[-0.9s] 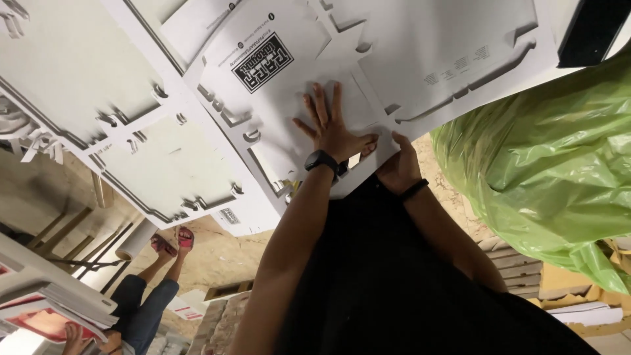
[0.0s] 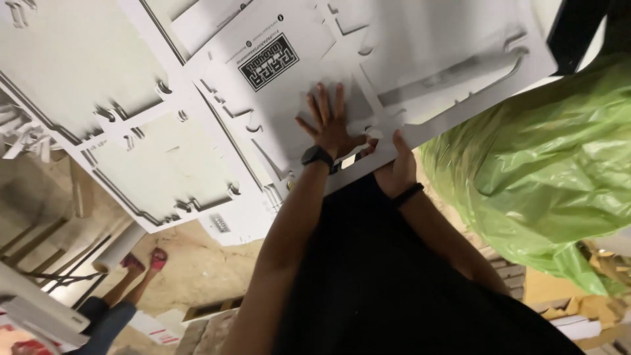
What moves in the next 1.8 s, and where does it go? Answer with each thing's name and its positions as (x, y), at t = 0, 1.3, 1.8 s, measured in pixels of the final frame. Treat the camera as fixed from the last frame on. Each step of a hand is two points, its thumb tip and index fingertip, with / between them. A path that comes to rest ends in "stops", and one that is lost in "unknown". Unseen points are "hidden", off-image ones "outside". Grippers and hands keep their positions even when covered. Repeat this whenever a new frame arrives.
white die-cut cardboard sheet with black logos: (361, 67) (355, 50) (355, 29)
left hand: (369, 140)/(339, 85) (368, 89)/(312, 39) (362, 81)/(315, 34)
right hand: (398, 128)/(384, 131) (371, 64)/(385, 53) (365, 64)/(387, 46)

